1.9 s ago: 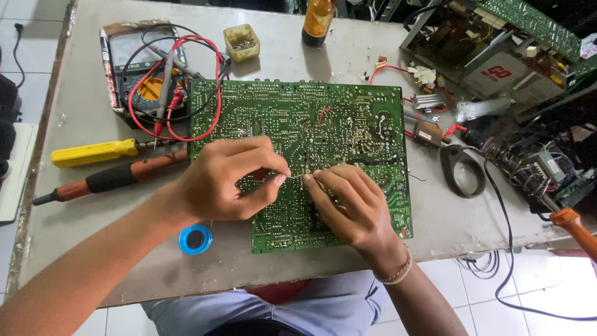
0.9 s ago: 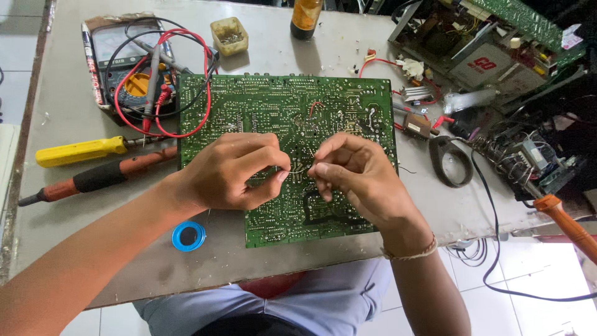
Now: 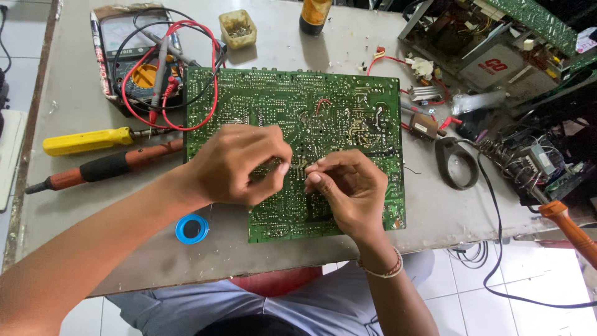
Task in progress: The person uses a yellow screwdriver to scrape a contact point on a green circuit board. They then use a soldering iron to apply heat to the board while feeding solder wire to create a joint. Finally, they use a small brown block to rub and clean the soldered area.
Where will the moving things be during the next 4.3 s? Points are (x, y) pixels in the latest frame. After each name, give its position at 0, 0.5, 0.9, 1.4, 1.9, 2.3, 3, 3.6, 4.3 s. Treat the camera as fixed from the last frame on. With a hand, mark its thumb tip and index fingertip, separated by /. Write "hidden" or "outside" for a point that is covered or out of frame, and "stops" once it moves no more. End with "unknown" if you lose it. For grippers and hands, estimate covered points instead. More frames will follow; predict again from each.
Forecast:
small brown block: (424, 125) (424, 125) (424, 125) (424, 125) (424, 125) (418, 118) (340, 172) (332, 168) (336, 154)
short thin silver wire: (298, 167) (311, 169) (325, 161) (322, 161) (324, 159) (323, 157) (325, 156) (323, 157) (319, 146)
left hand: (287, 160)/(289, 164) (295, 145)/(311, 138) (322, 158)/(323, 157) (321, 153)/(320, 163) (318, 152)/(316, 162) (317, 150)/(315, 161) (317, 160)/(317, 157) (319, 151)/(317, 160) (314, 141)/(311, 146)
right hand: (311, 175)/(320, 165) (317, 172)/(330, 164) (324, 169)/(343, 165) (322, 168)/(327, 162) (421, 118)/(418, 103) (409, 120)/(418, 97) (356, 161)/(348, 142) (329, 159)/(335, 141) (344, 153)/(354, 121)

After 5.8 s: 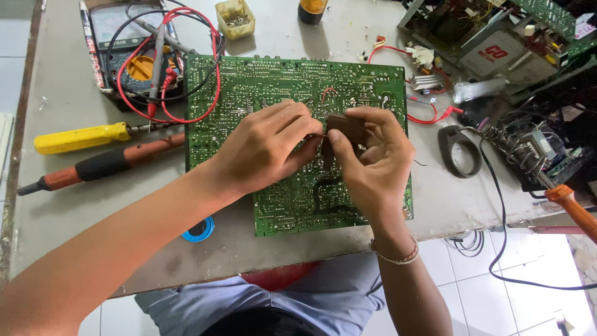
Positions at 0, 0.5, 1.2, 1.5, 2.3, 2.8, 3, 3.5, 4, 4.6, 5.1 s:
small brown block: (345, 133) (341, 138) (350, 118) (349, 121) (344, 126) (339, 128) (337, 128) (342, 130) (344, 133) (345, 127) (345, 134)
left hand: (325, 130)/(317, 137) (323, 133)/(318, 139) (306, 120)/(307, 109) (306, 122)/(307, 110) (307, 125)/(309, 112) (306, 125)/(308, 113) (306, 124)/(308, 112) (312, 126)/(318, 112) (317, 129)/(317, 132) (323, 142)/(318, 144) (321, 131)/(319, 136)
right hand: (336, 132)/(350, 111) (333, 137)/(346, 113) (347, 120)/(350, 100) (347, 116)/(349, 100) (344, 122)/(346, 104) (338, 126)/(337, 106) (338, 125)/(339, 105) (340, 127)/(343, 107) (339, 122)/(340, 111) (334, 135)/(350, 103) (339, 124)/(342, 111)

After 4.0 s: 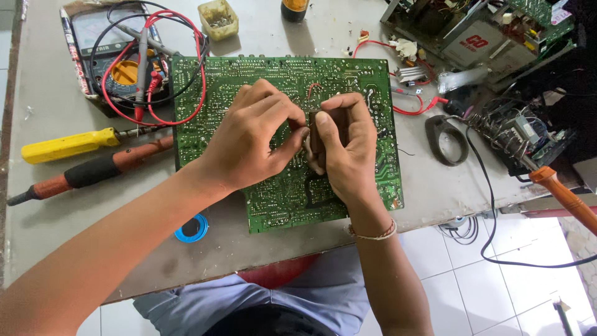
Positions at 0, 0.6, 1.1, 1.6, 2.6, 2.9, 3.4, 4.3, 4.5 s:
short thin silver wire: hidden (312, 138) (310, 131) (314, 128) (306, 130) (307, 128) (306, 123) (310, 129) (309, 129)
left hand: (302, 126)/(303, 129) (309, 138)/(304, 140) (307, 127)/(305, 133) (305, 127)/(301, 130) (303, 131)/(301, 133) (304, 131)/(301, 132) (302, 125)/(302, 126) (308, 126)/(301, 131) (311, 126)/(301, 133)
right hand: (324, 118)/(325, 107) (320, 131)/(334, 99) (324, 120)/(326, 107) (335, 128)/(330, 104) (311, 133)/(308, 123) (317, 125)/(314, 120) (318, 122)/(316, 117) (324, 128)/(326, 102) (334, 144)/(326, 109)

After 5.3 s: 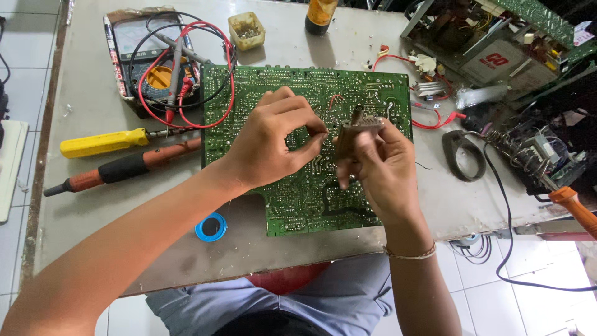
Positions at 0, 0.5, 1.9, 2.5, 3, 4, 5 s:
small brown block: (357, 138) (354, 136) (356, 130) (447, 69) (419, 67) stops
left hand: (325, 135)/(321, 136) (325, 133)/(318, 137) (324, 129)/(324, 132) (322, 128)/(323, 130) (325, 129)/(323, 128) (319, 128)/(322, 131) (327, 164)/(319, 164)
right hand: (361, 135)/(352, 139) (339, 140)/(339, 142) (348, 125)/(341, 135) (437, 64)/(445, 62) (406, 80)/(407, 74) (381, 165)/(375, 168) (595, 222)/(596, 221)

